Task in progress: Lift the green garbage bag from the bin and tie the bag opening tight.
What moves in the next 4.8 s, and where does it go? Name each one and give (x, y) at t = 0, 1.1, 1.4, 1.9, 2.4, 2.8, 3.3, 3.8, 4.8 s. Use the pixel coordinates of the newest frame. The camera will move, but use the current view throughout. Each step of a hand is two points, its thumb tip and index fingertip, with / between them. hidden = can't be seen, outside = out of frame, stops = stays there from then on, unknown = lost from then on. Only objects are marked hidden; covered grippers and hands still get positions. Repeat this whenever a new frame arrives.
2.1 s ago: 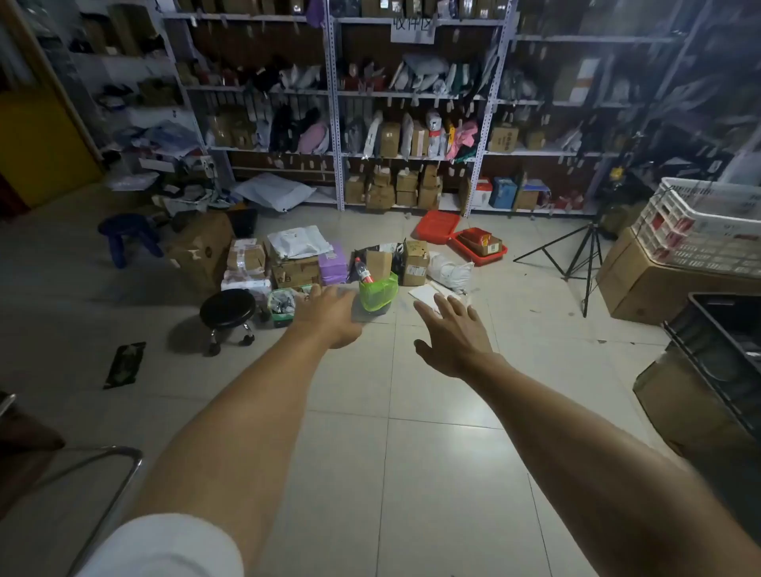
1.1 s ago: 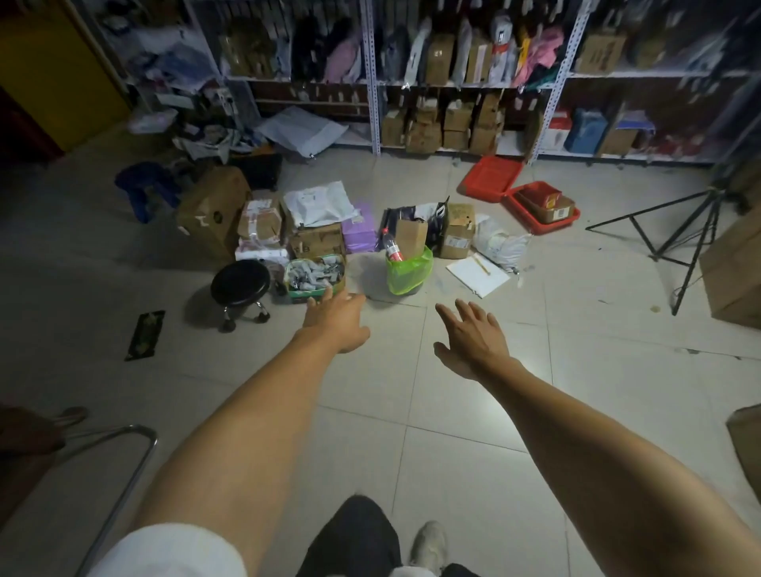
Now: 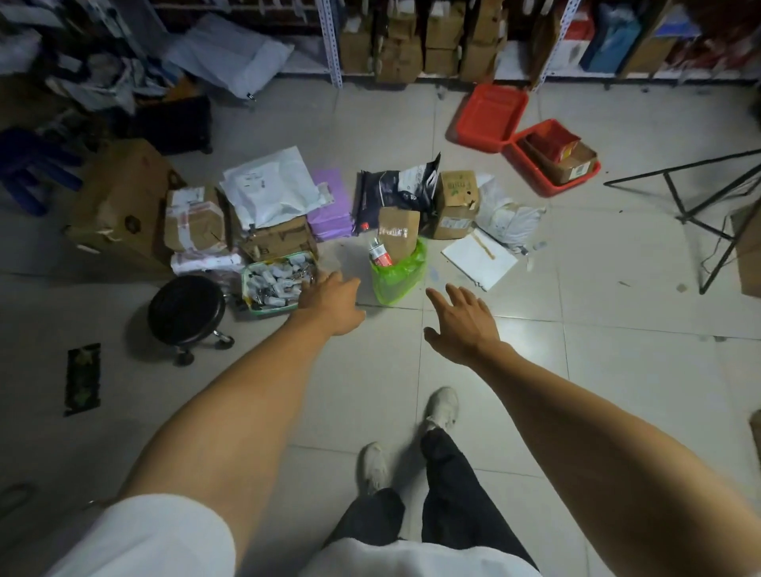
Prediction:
left hand: (363, 313)/(353, 286) (384, 274)/(381, 255) (384, 265)/(380, 249) (390, 265)/(383, 245) (390, 255)/(375, 244) (391, 258)/(377, 246) (369, 258)/(371, 258) (369, 262)/(369, 261) (364, 262)/(364, 256)
right hand: (425, 327)/(431, 285) (410, 275)/(415, 255) (405, 267)/(412, 251) (402, 267)/(406, 251) (402, 249)/(411, 247) (403, 251)/(411, 248) (425, 255)/(423, 257) (428, 268)/(423, 268) (428, 267)/(429, 259)

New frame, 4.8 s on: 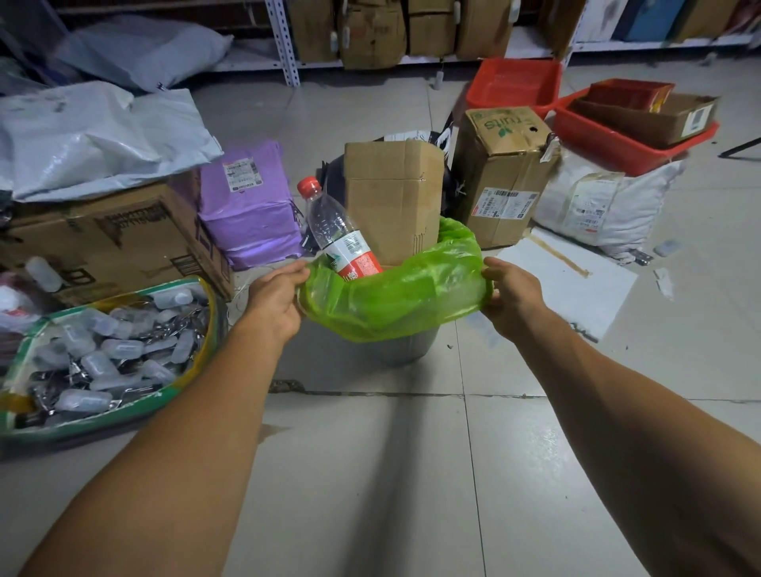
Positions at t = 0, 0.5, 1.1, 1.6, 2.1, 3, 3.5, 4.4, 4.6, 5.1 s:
green garbage bag: (398, 297) (397, 271) (394, 266) (392, 256) (392, 253) (393, 257) (395, 256) (395, 236) (394, 235) (392, 228)
left hand: (309, 277)/(312, 264) (298, 217)/(296, 208) (311, 175)/(303, 176) (297, 171)/(294, 176) (304, 190)/(306, 194) (322, 178)/(318, 184) (305, 167)/(310, 158) (297, 149)/(298, 145) (310, 164)/(295, 153) (274, 178)/(286, 182)
right hand: (480, 276)/(480, 259) (487, 226)/(483, 214) (469, 182)/(467, 182) (460, 118)/(456, 111) (455, 109)/(445, 105) (458, 116)/(455, 114) (482, 99)/(476, 91) (502, 75)/(484, 88) (481, 83)/(471, 87) (480, 95)/(473, 94)

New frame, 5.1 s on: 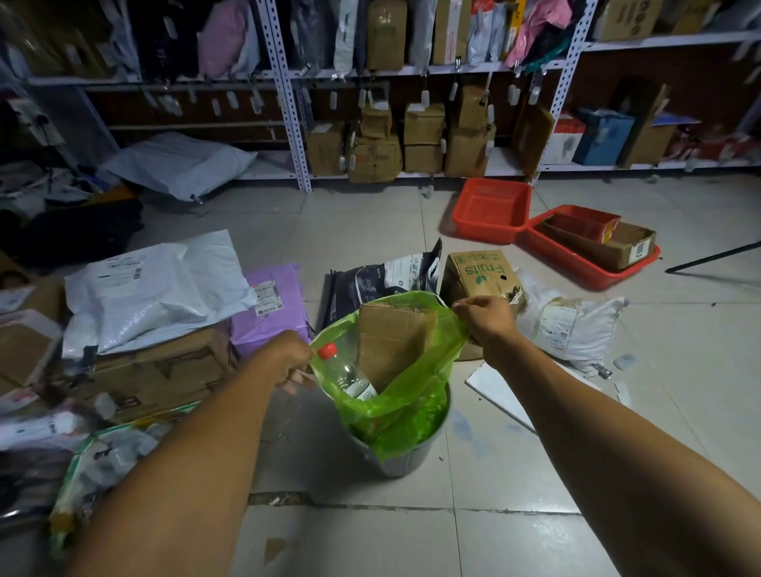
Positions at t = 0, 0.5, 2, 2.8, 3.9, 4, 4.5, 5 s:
green garbage bag: (392, 378) (387, 379) (396, 377) (397, 376) (404, 380) (406, 381) (413, 381) (404, 379)
left hand: (307, 356)/(316, 361) (314, 379)/(312, 372) (312, 336)/(317, 341) (326, 298)/(311, 257) (410, 308)/(399, 265) (422, 306)/(406, 263) (445, 282)/(440, 291) (410, 279)/(418, 291)
right hand: (455, 305)/(450, 307) (452, 312)/(451, 323) (451, 285)/(453, 289) (432, 236)/(428, 239) (425, 248)/(428, 253) (423, 248)/(427, 253) (419, 244)/(422, 250) (443, 261)/(426, 252)

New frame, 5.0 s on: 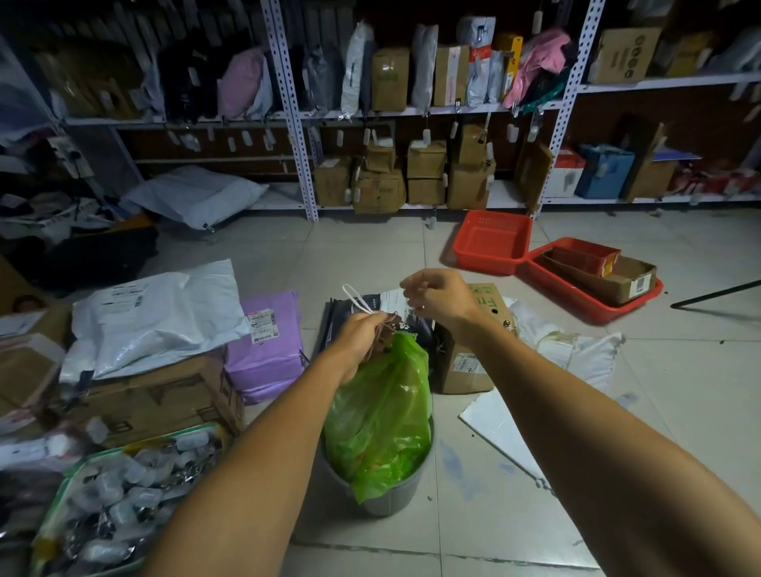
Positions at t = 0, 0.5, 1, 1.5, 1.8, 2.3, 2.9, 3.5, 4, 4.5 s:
left hand: (388, 315)/(397, 326) (375, 320)/(389, 332) (365, 328)/(373, 346) (363, 335)/(368, 347) (364, 348)/(358, 345) (373, 342)/(373, 357) (354, 309)/(369, 304) (348, 328)/(345, 317) (310, 350)/(311, 344) (311, 347)/(313, 343)
right hand: (419, 298)/(402, 289) (395, 332)/(392, 332) (390, 344)/(387, 328) (371, 352)/(376, 349) (385, 339)/(376, 346) (390, 337)/(388, 337) (400, 325)/(398, 330) (408, 329)/(411, 337) (438, 344)/(438, 358) (443, 341)/(444, 348)

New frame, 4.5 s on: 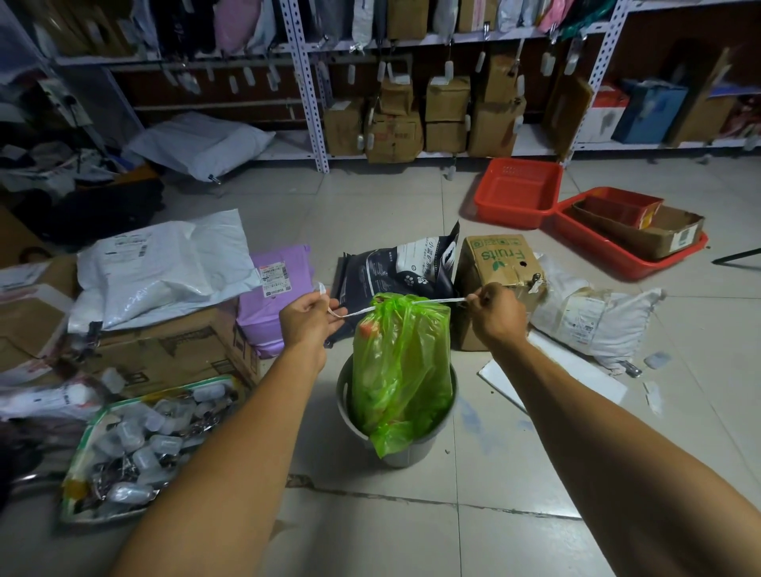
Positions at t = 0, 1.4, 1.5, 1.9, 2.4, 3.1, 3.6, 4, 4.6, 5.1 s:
left hand: (326, 299)/(328, 295) (376, 320)/(355, 333) (362, 333)/(352, 342) (336, 286)/(336, 283) (375, 306)/(377, 305) (385, 290)/(393, 293) (399, 296)/(401, 299) (404, 306)/(407, 303) (390, 310)/(390, 307) (410, 314)/(409, 303)
right hand: (471, 294)/(472, 301) (426, 290)/(440, 322) (423, 290)/(437, 320) (412, 288)/(423, 315) (394, 286)/(394, 291) (405, 293)/(407, 309) (403, 295)/(405, 295) (408, 292)/(411, 302) (403, 312)/(399, 314) (413, 310)/(407, 315)

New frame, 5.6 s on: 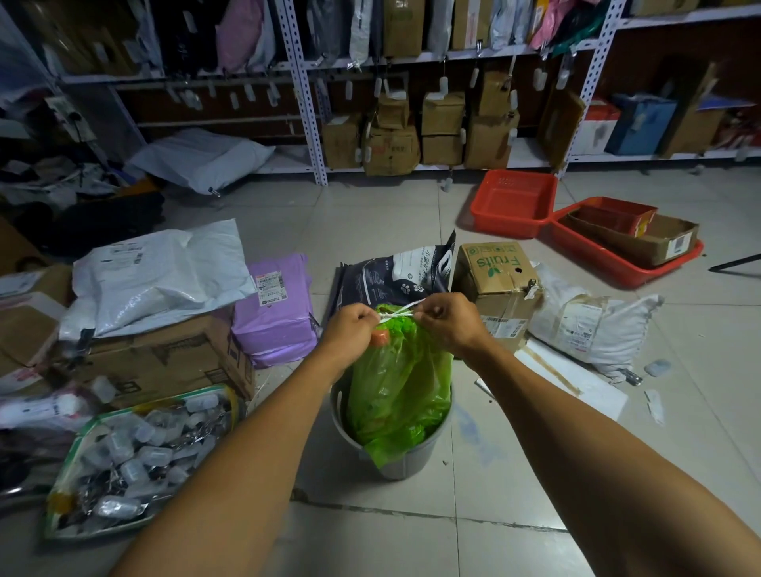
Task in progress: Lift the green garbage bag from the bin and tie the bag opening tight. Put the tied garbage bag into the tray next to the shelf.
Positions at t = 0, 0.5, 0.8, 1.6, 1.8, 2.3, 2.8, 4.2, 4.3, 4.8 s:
left hand: (374, 312)/(381, 322) (358, 317)/(360, 335) (360, 318)/(362, 341) (362, 312)/(364, 321) (361, 315)/(364, 323) (338, 342)/(344, 345) (326, 397)/(327, 391) unknown
right hand: (416, 313)/(414, 315) (412, 314)/(413, 317) (421, 315)/(422, 324) (389, 325)/(386, 283) (369, 332)/(375, 291) (399, 330)/(391, 326) (406, 321)/(400, 314) unknown

